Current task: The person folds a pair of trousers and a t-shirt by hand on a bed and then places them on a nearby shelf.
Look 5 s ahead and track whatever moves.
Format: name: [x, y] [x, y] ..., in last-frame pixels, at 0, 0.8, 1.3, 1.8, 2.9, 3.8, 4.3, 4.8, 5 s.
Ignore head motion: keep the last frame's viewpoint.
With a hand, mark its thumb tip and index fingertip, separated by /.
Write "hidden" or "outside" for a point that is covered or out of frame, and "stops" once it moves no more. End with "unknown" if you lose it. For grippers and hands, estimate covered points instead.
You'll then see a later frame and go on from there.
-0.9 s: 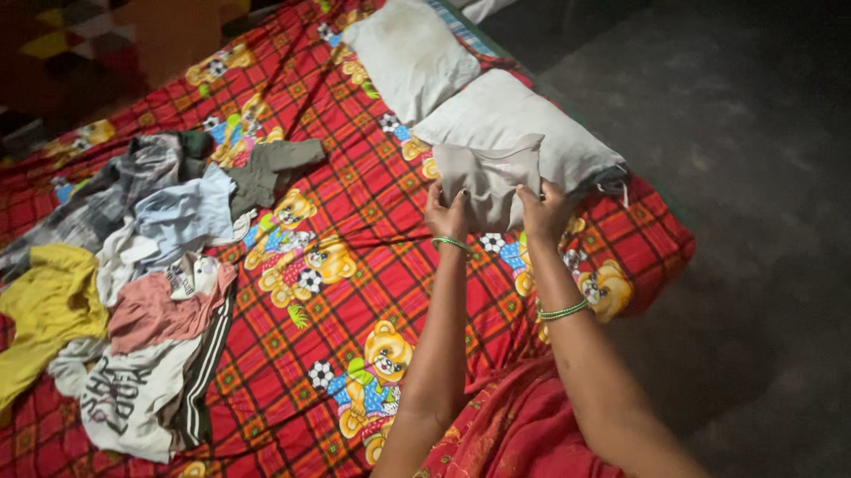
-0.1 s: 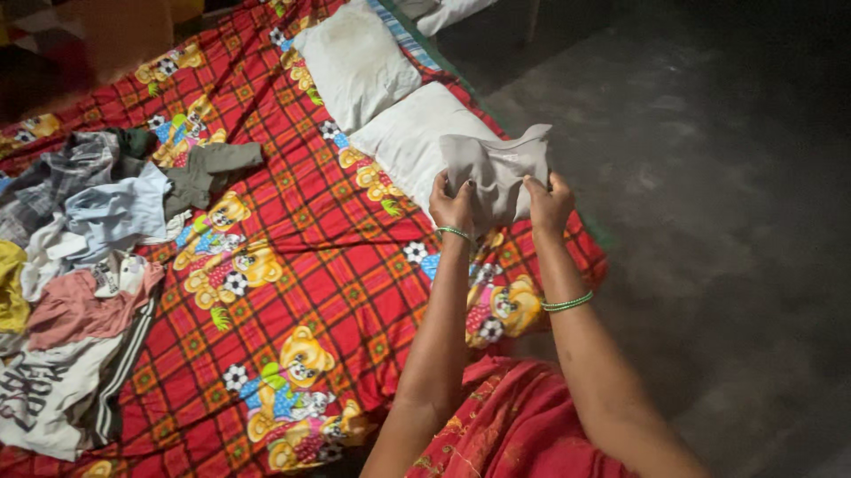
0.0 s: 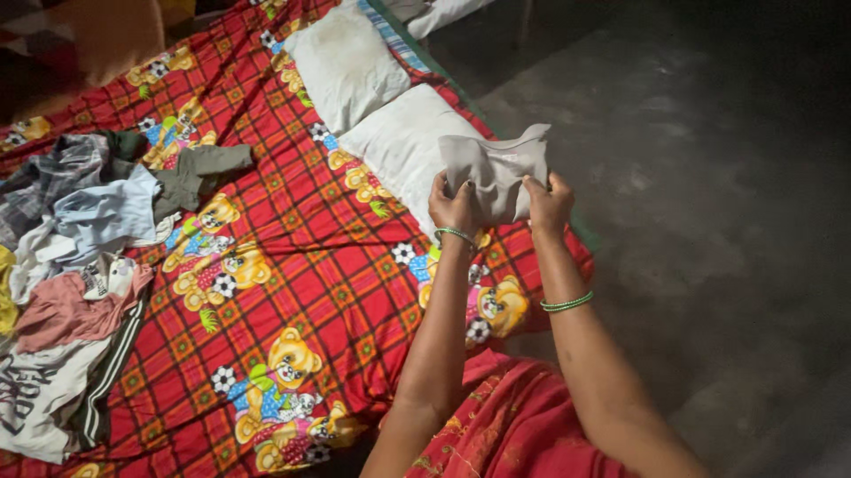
folded grey t-shirt: [495, 178] [585, 126] [584, 96] [624, 70] [672, 22] outside outside outside outside
left hand: [469, 182]/[452, 169] [559, 131]/[544, 117] [560, 100]/[545, 88] [599, 76]/[583, 68] [641, 31]/[625, 25] outside outside outside outside
right hand: [527, 177]/[537, 177] [616, 132]/[626, 142] [614, 100]/[624, 106] [653, 68]/[663, 81] [695, 17]/[702, 26] outside outside outside outside

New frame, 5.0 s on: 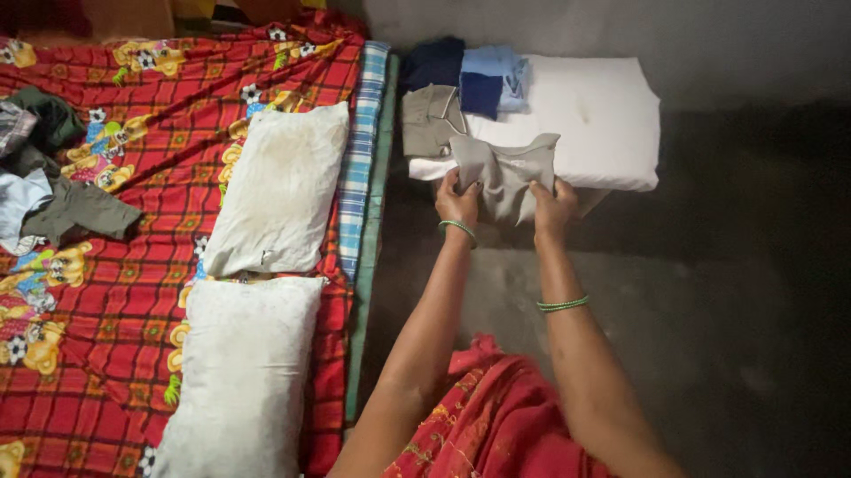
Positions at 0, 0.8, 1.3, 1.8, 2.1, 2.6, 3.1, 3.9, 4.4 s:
folded grey t-shirt: [505, 181] [473, 113] [486, 65] [481, 115] [480, 140] [477, 146] [477, 133] [478, 144] [478, 144]
left hand: [476, 182]/[458, 167] [451, 118]/[434, 108] [468, 71]/[452, 60] [467, 117]/[456, 108] [464, 143]/[456, 134] [455, 151]/[451, 141] [472, 135]/[470, 117] stops
right hand: [532, 184]/[538, 181] [499, 105]/[505, 99] [509, 56]/[514, 52] [501, 111]/[506, 104] [499, 142]/[503, 136] [501, 152]/[505, 145] [480, 124]/[482, 111] [475, 138]/[476, 121] [478, 133]/[478, 118]

